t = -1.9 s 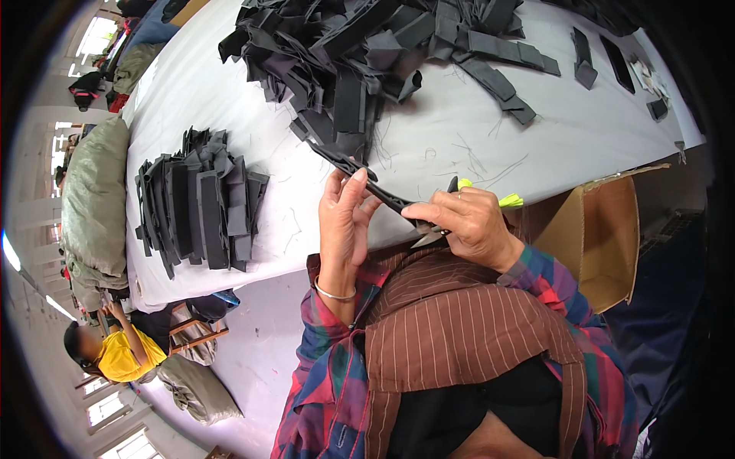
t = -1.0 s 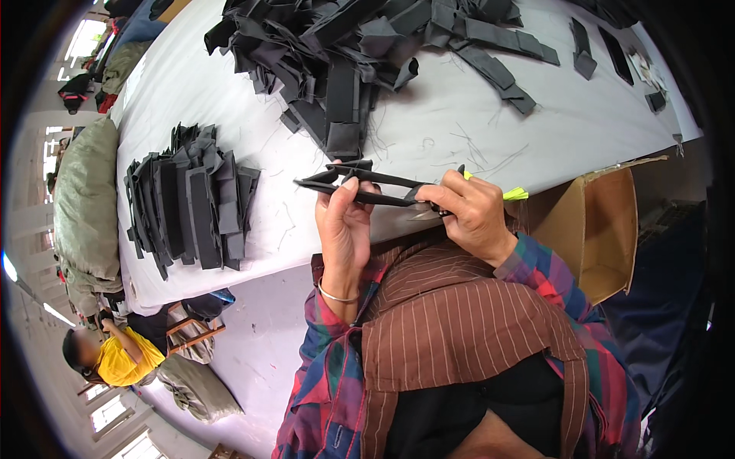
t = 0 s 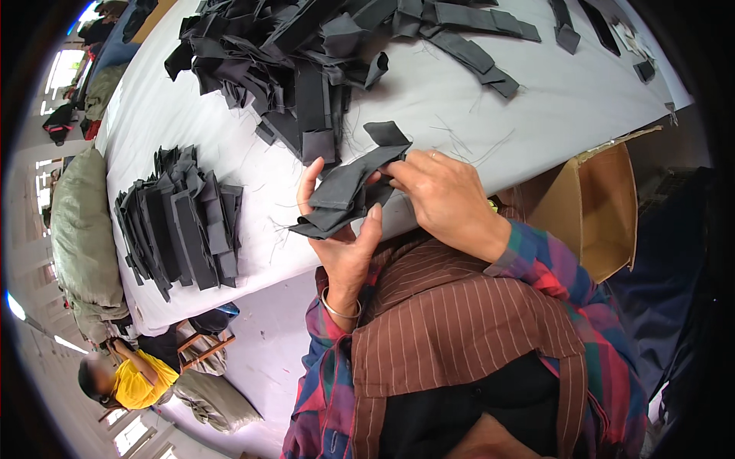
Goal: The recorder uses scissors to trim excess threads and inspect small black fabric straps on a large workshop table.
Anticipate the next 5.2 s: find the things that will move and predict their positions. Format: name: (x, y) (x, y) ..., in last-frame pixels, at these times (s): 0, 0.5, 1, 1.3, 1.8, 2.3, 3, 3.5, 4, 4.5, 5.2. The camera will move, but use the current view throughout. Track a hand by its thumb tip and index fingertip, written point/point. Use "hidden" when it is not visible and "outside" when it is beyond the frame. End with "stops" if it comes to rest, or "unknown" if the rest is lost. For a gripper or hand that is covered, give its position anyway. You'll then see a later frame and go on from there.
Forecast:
black fabric strap: (351, 186) (354, 188) (355, 191) (381, 204) (389, 215) (393, 217) (378, 221) (378, 223) (385, 232) (381, 233) (377, 214)
thread snips with neon yellow ribbon: (416, 179) (425, 175) (434, 171) (412, 172) (416, 157) (409, 152) (420, 167) (424, 158) (410, 157) (419, 156) (412, 194)
left hand: (380, 209)/(315, 159) (386, 210)/(323, 161) (340, 183)/(308, 153) (365, 188)/(344, 160) (381, 195)/(366, 162) (386, 204)/(375, 168) (369, 198)/(373, 171) (368, 199)/(362, 168) (385, 212)/(376, 169) (381, 212)/(373, 173) (372, 203)/(348, 161)
right hand: (399, 184)/(397, 176) (408, 181)/(402, 177) (427, 178)/(422, 167) (415, 180)/(403, 162) (414, 162)/(408, 148) (409, 153)/(402, 139) (423, 169)/(407, 161) (419, 163)/(412, 157) (411, 158)/(399, 145) (407, 180)/(395, 147) (406, 213)/(394, 184)

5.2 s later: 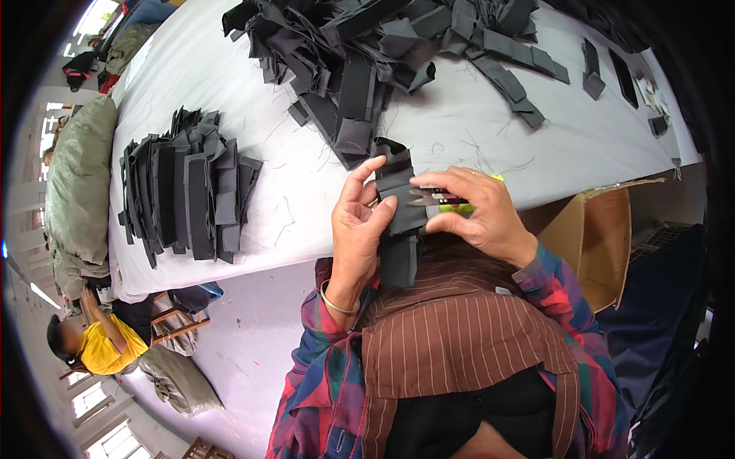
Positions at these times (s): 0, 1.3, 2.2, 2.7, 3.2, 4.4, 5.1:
black fabric strap: (399, 212) (399, 209) (401, 206) (407, 211) (407, 229) (399, 235) (373, 267)
thread snips with neon yellow ribbon: (439, 197) (447, 187) (446, 184) (443, 178) (430, 162) (433, 169) hidden
left hand: (397, 200)/(379, 156) (387, 197)/(384, 183) (401, 201)/(389, 162) (393, 184)/(391, 162) (399, 201)/(388, 163) (398, 204)/(398, 189) (380, 235)/(381, 212)
right hand: (430, 214)/(423, 185) (439, 189)/(440, 183) (436, 190)/(443, 183) (431, 187)/(434, 170) (423, 166)/(427, 154) (433, 175)/(433, 162) (412, 195)/(386, 190)

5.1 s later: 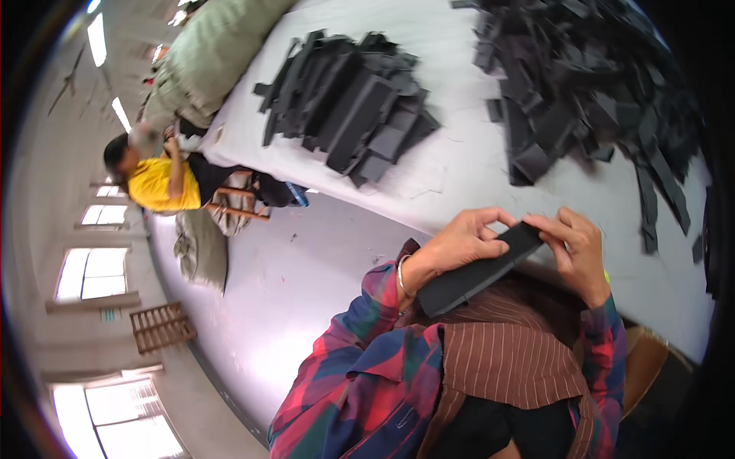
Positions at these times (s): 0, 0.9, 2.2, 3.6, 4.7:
black fabric strap: (482, 270) (451, 292) (513, 269) (504, 257) (504, 257)
thread snips with neon yellow ribbon: hidden hidden (548, 231) (539, 248) (539, 242)
left hand: (506, 249)/(516, 232) (466, 270)/(475, 243) (505, 258)/(512, 259) (508, 238)/(516, 241) (503, 241)/(516, 239)
right hand: (545, 235)/(532, 219) (508, 241)/(489, 232) (536, 232)/(538, 229) (537, 249)/(541, 241) (537, 243)/(542, 236)

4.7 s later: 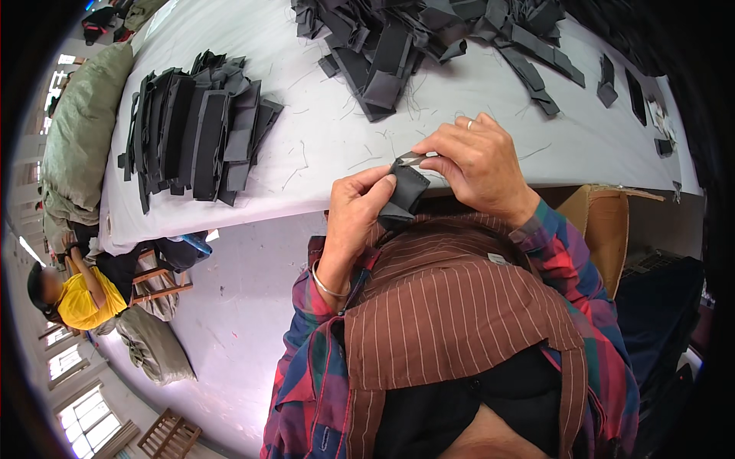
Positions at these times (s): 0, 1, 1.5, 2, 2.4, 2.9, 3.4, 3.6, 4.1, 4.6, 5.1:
black fabric strap: (402, 195) (380, 171) (384, 164) (386, 167) (384, 169) (384, 172) (384, 170) (383, 170) (379, 170) stops
thread snips with neon yellow ribbon: (427, 160) (426, 180) (420, 181) (419, 184) (418, 184) (418, 190) (415, 192) (415, 189) (426, 185) (426, 190) (421, 190)
left hand: (391, 179)/(405, 172) (381, 188)/(373, 173) (387, 186)/(374, 177) (386, 185)/(381, 175) (390, 187)/(388, 176) (388, 190)/(385, 180) (391, 190)/(389, 183) (386, 191)/(384, 182) (375, 199)/(365, 194) unknown
right hand: (426, 162)/(427, 152) (425, 181)/(416, 170) (416, 184)/(417, 178) (421, 189)/(418, 178) (418, 189)/(420, 180) (420, 196)/(423, 184) (418, 197)/(425, 189) (422, 192)/(431, 185) (428, 192)/(425, 181) (427, 195)/(425, 185) (423, 195)/(414, 184)

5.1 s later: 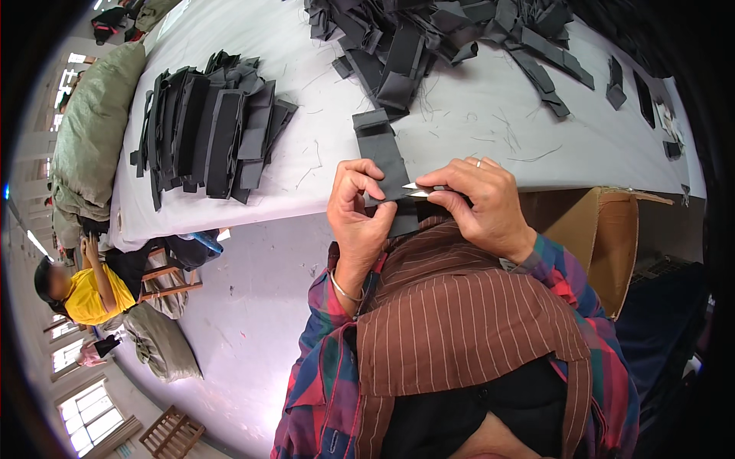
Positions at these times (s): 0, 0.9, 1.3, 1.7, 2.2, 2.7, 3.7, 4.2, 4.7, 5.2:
black fabric strap: (388, 172) (389, 169) (395, 172) (401, 176) (417, 152) (412, 132) (414, 132) (417, 139) stops
thread snips with neon yellow ribbon: (434, 189) (451, 175) (439, 193) (434, 157) (462, 197) (463, 187) (478, 146) (467, 145) stops
right hand: (436, 195)/(428, 184) (456, 178)/(438, 162) (437, 192)/(430, 184) (416, 180)/(415, 172) (449, 197)/(436, 193) (457, 188)/(438, 179) (472, 158)/(467, 137) (459, 150)/(463, 139) stops

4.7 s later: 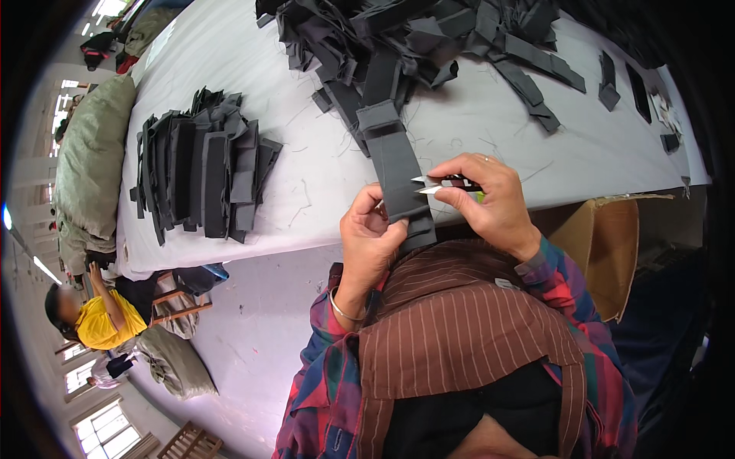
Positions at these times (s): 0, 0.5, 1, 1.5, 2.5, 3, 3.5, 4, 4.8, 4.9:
black fabric strap: (397, 176) (402, 177) (408, 174) (412, 178) (419, 181) (393, 189) (392, 188) (395, 195) stops
thread snips with neon yellow ribbon: (446, 184) (449, 184) (432, 192) (457, 153) (463, 99) (454, 109) (441, 180) (439, 199) (432, 202) (430, 202)
left hand: (407, 221)/(400, 192) (406, 224)/(402, 194) (408, 224)/(410, 191) (409, 229)/(413, 201) (322, 232)/(398, 158) (387, 172)/(394, 173) (401, 172)/(381, 163) (401, 177)/(384, 164) (396, 184)/(385, 167) (396, 184)/(384, 168)
right hand: (440, 196)/(438, 180) (440, 190)/(443, 178) (430, 199)/(430, 184) (433, 166)/(442, 142) (436, 109)/(433, 113) (428, 124)/(424, 114) (437, 197)/(433, 172) (433, 204)/(434, 194) (428, 206)/(430, 196) (427, 206)/(429, 197)

